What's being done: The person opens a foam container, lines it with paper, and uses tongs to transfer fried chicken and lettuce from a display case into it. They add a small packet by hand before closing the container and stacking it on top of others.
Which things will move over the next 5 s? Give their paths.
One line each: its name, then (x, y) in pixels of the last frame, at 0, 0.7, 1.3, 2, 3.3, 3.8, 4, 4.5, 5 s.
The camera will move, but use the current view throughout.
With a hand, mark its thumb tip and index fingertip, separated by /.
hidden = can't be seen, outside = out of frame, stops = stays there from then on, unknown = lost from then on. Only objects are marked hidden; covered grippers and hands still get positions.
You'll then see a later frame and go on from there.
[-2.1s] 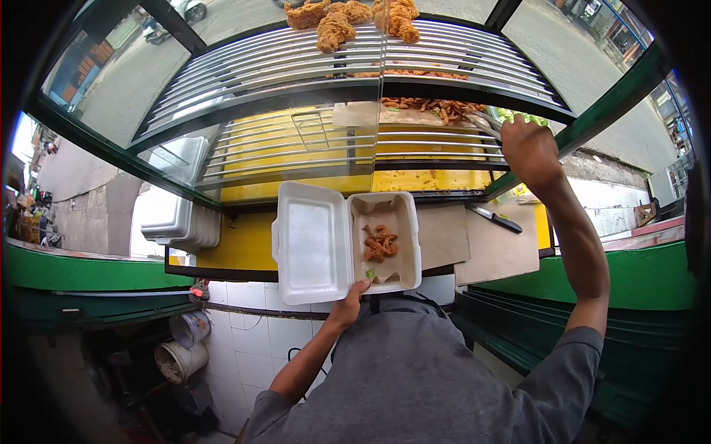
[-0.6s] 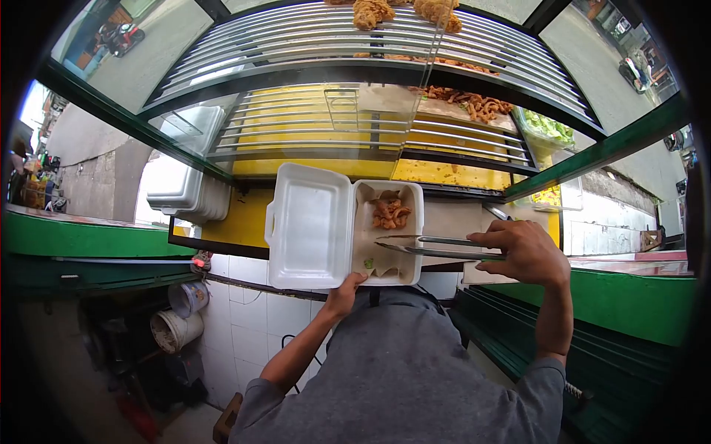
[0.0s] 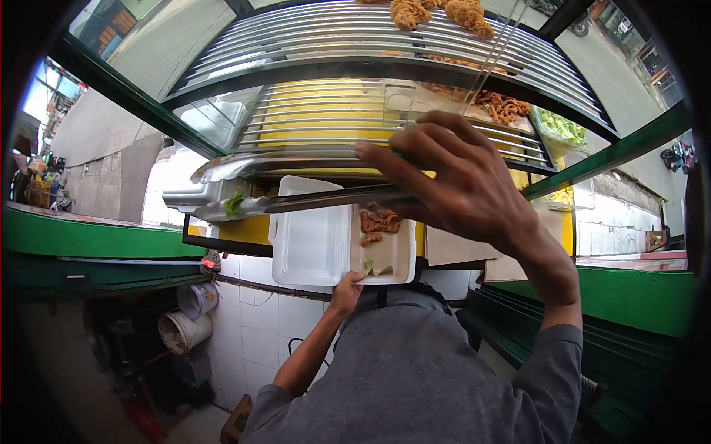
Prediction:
white foam clamshell container: (347, 235) (338, 234) (344, 232) (391, 235) (494, 239) (498, 234) stops
metal tongs: (306, 183) (320, 158) (460, 165) (606, 237) (614, 165) (586, 242) (609, 197) (592, 138) (617, 193)
sliding glass door panel: (372, 89) (409, 96) (449, 110) (504, 115) stops
brown paper liner: (389, 255) (378, 255) (382, 257) (428, 263) (521, 267) (529, 264) stops
fried chicken pieces: (380, 221) (374, 219) (379, 224) (439, 225) (524, 236) (524, 223) stops
green lettuce leaves: hidden hidden hidden hidden hidden (544, 249) (526, 245) stops
left hand: (357, 274)/(364, 273) (349, 275)/(355, 277) (350, 272)/(356, 277) (398, 280)/(399, 291) (505, 287)/(499, 291) (515, 277)/(511, 275) stops
right hand: (393, 193)/(362, 152) (394, 153)/(360, 123) (512, 174)/(531, 128) (573, 223)/(597, 215) (629, 188)/(629, 169) (616, 257)/(612, 234) (632, 223)/(631, 202) (603, 152)/(600, 140) (639, 218)/(639, 197)

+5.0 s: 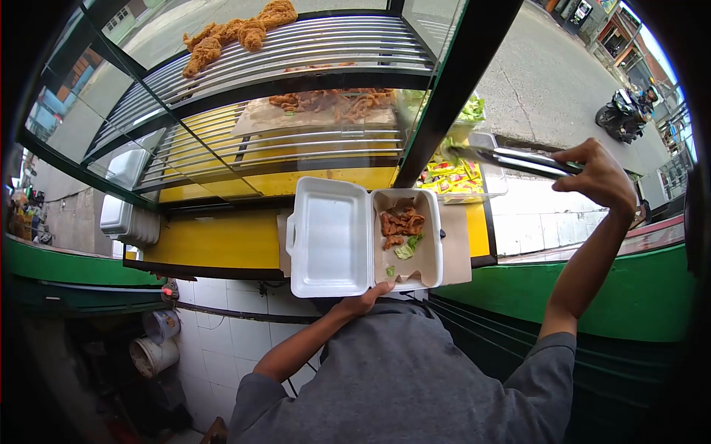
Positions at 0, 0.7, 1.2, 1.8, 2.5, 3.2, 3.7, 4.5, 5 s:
metal tongs: (517, 162) (506, 125) (487, 105) (471, 243) (477, 102) (485, 229) (507, 114) (517, 166) (487, 226)
brown paper liner: (413, 268) (422, 258) (423, 258) (425, 251) (423, 253) (425, 257) stops
right hand: (560, 188)/(559, 160) (535, 154)/(533, 129) (506, 119)/(498, 104) (517, 252)/(507, 223) (490, 113)/(494, 104) (532, 248)/(525, 217) (533, 137)/(545, 125) (557, 199)/(556, 177) (538, 249)/(534, 218)

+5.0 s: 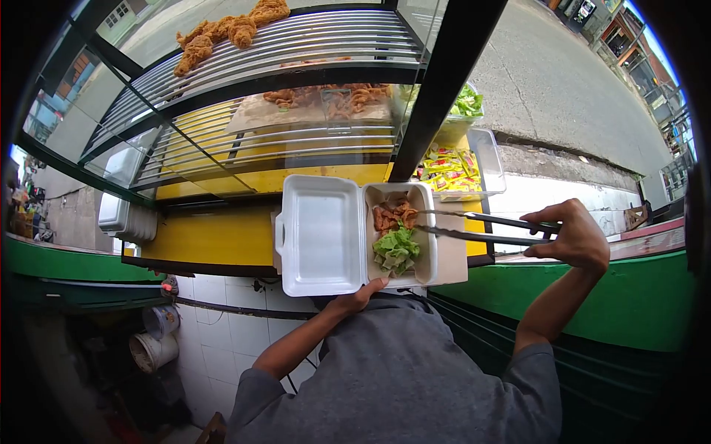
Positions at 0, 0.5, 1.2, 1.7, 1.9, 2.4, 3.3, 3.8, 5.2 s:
white foam clamshell container: (360, 235) (359, 234) (359, 236) (353, 238) (349, 240) (297, 248) (234, 256) (229, 248) (220, 252)
metal tongs: (480, 226) (479, 105) (506, 191) (459, 241) (447, 239) (294, 150) (148, 183) (336, 235) (311, 171)
sliding glass door panel: (298, 109) (298, 109) (298, 109) (298, 109) (298, 109) (298, 109) (262, 105) (262, 110) (195, 126)
brown paper liner: (422, 255) (421, 254) (421, 257) (418, 264) (416, 263) (365, 263) (290, 266) (278, 274) (268, 272)
fried chicken pieces: (393, 215) (393, 217) (393, 216) (387, 216) (386, 217) (329, 222) (260, 231) (258, 229) (246, 232)
green lettuce leaves: (396, 250) (394, 250) (394, 250) (390, 254) (389, 258) (337, 260) (269, 264) (259, 263) (249, 266)
left hand: (384, 280)/(386, 279) (383, 281)/(385, 278) (383, 280)/(386, 275) (377, 283)/(384, 287) (373, 285)/(383, 287) (321, 291)/(333, 289) (252, 293)/(266, 291) (237, 287)/(252, 285) (230, 290)/(245, 290)
right hand: (534, 252)/(530, 220) (502, 119)/(508, 113) (551, 219)/(550, 192) (505, 258)/(500, 232) (497, 257)/(491, 229) (363, 190)/(352, 137) (194, 205)/(167, 170) (340, 272)/(350, 256) (176, 153)/(146, 136)

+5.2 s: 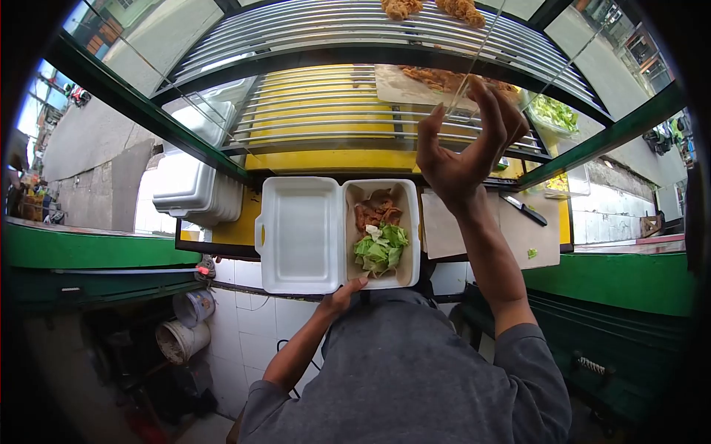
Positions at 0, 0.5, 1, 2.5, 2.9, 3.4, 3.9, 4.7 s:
white foam clamshell container: (341, 234) (362, 226) (414, 229) (419, 226) (420, 230) (418, 229) (455, 228) (459, 233)
yellow sauce packet: hidden hidden hidden (558, 229) (449, 224) (428, 237) hidden hidden
sliding glass door panel: (405, 83) (467, 92) (509, 103) (485, 111) stops
brown paper liner: (404, 255) (427, 248) (470, 252) (478, 246) (474, 210) (472, 249) hidden hidden
fried chicken pieces: (378, 212) (402, 203) (449, 209) (451, 204) (450, 204) (446, 204) hidden hidden
green lettuce leaves: (380, 250) (402, 240) (449, 244) (455, 237) (461, 227) (454, 237) hidden hidden
left hand: (358, 278)/(369, 276) (382, 270)/(387, 269) (434, 273)/(433, 270) (447, 268)/(441, 258) (444, 275)/(436, 254) (451, 274)/(436, 250) (462, 288)/(451, 222) (474, 261)/(416, 228)
right hand: (439, 110)/(465, 78) (507, 112)/(522, 80) (574, 138)/(594, 120) (569, 235)/(565, 228) (453, 248)/(450, 243) (486, 216)/(482, 210) (483, 221)/(474, 226) (486, 215)/(474, 223)

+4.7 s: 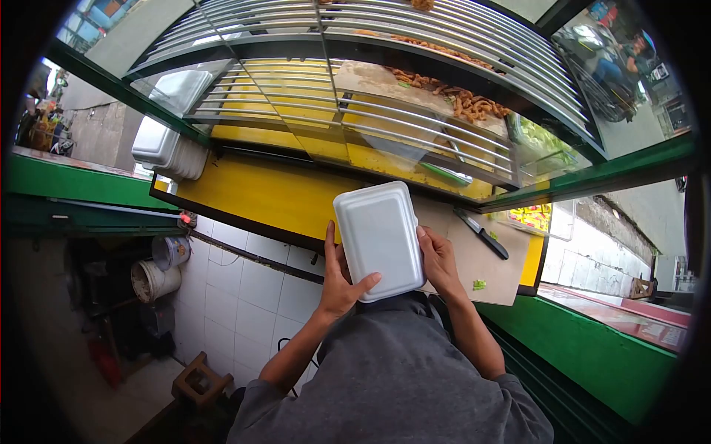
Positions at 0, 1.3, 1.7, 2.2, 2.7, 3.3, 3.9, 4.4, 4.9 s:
white foam clamshell container: (380, 241) (132, 242) (93, 189) (104, 137) (110, 114) (120, 76) (131, 56) (153, 43) (146, 52)
white foam clamshell container: hidden (204, 48) (204, 48) (190, 50) (206, 46) (184, 37) (177, 42) (164, 39) (154, 32)
left hand: (380, 275)/(333, 224) (130, 264)/(142, 244) (93, 212)/(107, 198) (106, 148)/(118, 142) (119, 124)/(130, 120) (150, 76)/(162, 72) (156, 57)/(171, 55) (187, 39)/(203, 42) (190, 42)/(205, 39)
right hand: (420, 229)/(408, 234) (146, 231)/(161, 212) (102, 173)/(119, 153) (175, 72)/(183, 34) (197, 69)/(204, 32) (188, 55)/(193, 22) (183, 54)/(202, 23) (183, 48)/(201, 12) (184, 45)/(192, 11)

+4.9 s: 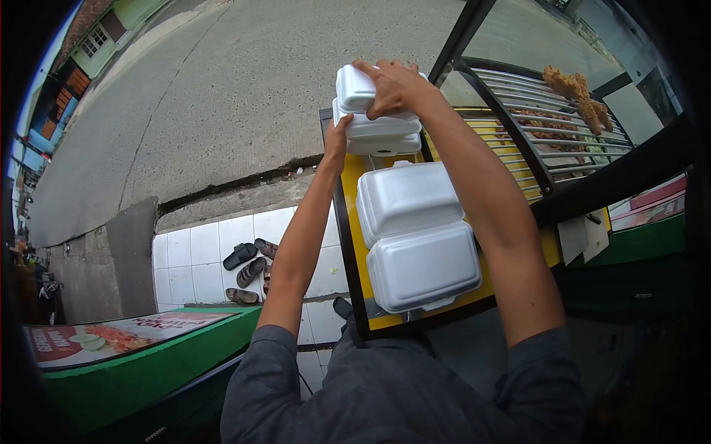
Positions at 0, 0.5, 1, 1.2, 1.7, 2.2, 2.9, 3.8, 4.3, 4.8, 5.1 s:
white foam clamshell container: (372, 88) (380, 97) (382, 97) stops
white foam clamshell container: (418, 232) (418, 232) (418, 232) (418, 232) (418, 232) (418, 232) (416, 232) (468, 157) (372, 274) (486, 348) (511, 356)
left hand: (352, 115)/(348, 112) (345, 117)/(353, 122) (347, 110)/(353, 115) (324, 118)/(330, 122) (389, 321)/(363, 265) (397, 311)/(376, 271) (394, 310)/(378, 274) (395, 312)/(388, 275) (377, 358)/(341, 321) (418, 382)/(448, 361) (483, 377)/(475, 350)
right hand: (379, 119)/(358, 65) (390, 132)/(356, 78) (361, 133)/(361, 73) (347, 96)/(370, 45) (401, 317)/(373, 273) (401, 314)/(380, 275) (403, 311)/(383, 283) (560, 211)/(572, 177) (450, 300)/(459, 282) (530, 354)/(550, 327) (549, 362)/(546, 358)

